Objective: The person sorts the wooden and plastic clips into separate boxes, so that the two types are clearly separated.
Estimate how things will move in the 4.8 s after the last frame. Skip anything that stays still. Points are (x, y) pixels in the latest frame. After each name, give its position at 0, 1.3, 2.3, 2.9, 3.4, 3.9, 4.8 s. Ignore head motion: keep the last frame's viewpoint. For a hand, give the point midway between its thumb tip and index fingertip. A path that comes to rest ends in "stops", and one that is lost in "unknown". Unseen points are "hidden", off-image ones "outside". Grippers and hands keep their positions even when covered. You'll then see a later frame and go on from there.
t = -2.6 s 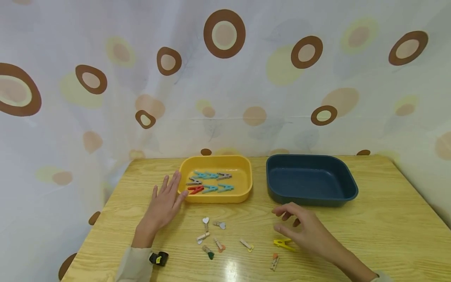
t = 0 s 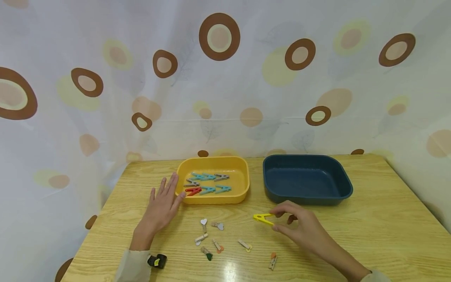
yellow plastic clip: (264, 219) (242, 175) (233, 175) (235, 183) stops
right hand: (273, 217) (251, 175) (242, 174) (243, 171) (259, 169) (289, 177) (327, 172)

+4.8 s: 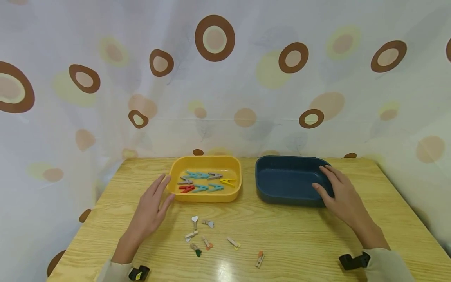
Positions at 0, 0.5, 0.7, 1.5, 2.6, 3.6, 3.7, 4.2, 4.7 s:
wooden clip with white heart: (191, 235) (191, 235) (191, 235) (191, 235) (192, 233) (192, 226) (195, 222) (204, 213) (215, 206)
left hand: (179, 185) (182, 194) (181, 196) (195, 217) (201, 231) (201, 222) (203, 220) (212, 209) (221, 204)
right hand: (318, 174) (326, 177) (329, 181) stops

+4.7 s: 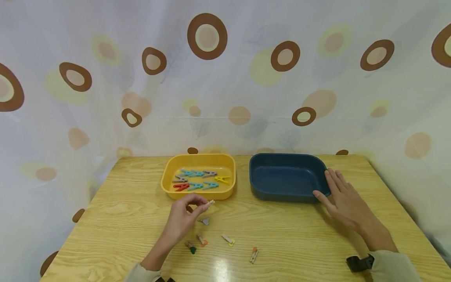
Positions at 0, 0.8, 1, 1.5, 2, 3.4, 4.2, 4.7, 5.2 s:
wooden clip with white heart: (209, 204) (230, 195) (235, 191) (248, 179) (264, 170) (301, 174) (301, 181) stops
left hand: (215, 202) (234, 193) (240, 190) (252, 178) (268, 170) (302, 174) (305, 174) (303, 174) (298, 174)

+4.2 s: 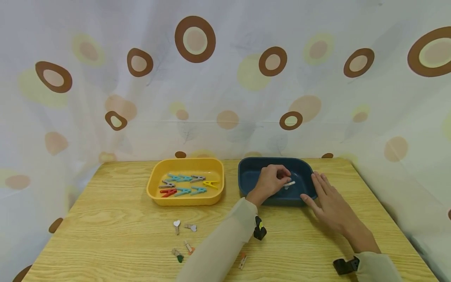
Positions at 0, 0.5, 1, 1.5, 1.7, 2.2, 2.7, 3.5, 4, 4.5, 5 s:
left hand: (293, 177) (291, 177) (286, 177) (275, 184) (268, 187) (240, 193) (208, 202) (186, 218) (188, 225) (185, 219) (187, 218)

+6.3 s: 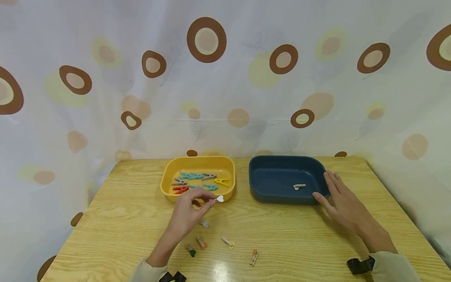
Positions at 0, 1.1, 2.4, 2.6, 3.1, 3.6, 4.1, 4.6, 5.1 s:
wooden clip with white heart: (218, 200) (254, 186) (296, 172) (298, 173) (303, 173) (304, 174) (303, 174) (299, 181) (299, 181)
left hand: (222, 198) (256, 186) (295, 171) (298, 171) (303, 171) stops

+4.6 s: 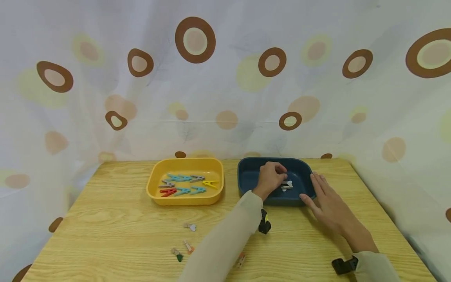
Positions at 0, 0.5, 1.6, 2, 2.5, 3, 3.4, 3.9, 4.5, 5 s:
wooden clip with orange heart: (241, 261) (241, 261) (241, 261) (241, 261) (241, 261) (241, 261) (242, 259) (245, 259) (244, 242) (242, 222)
left hand: (289, 173) (291, 172) (272, 199) (264, 215) (252, 233) (248, 245) (250, 257) (251, 254) (250, 237) (247, 219)

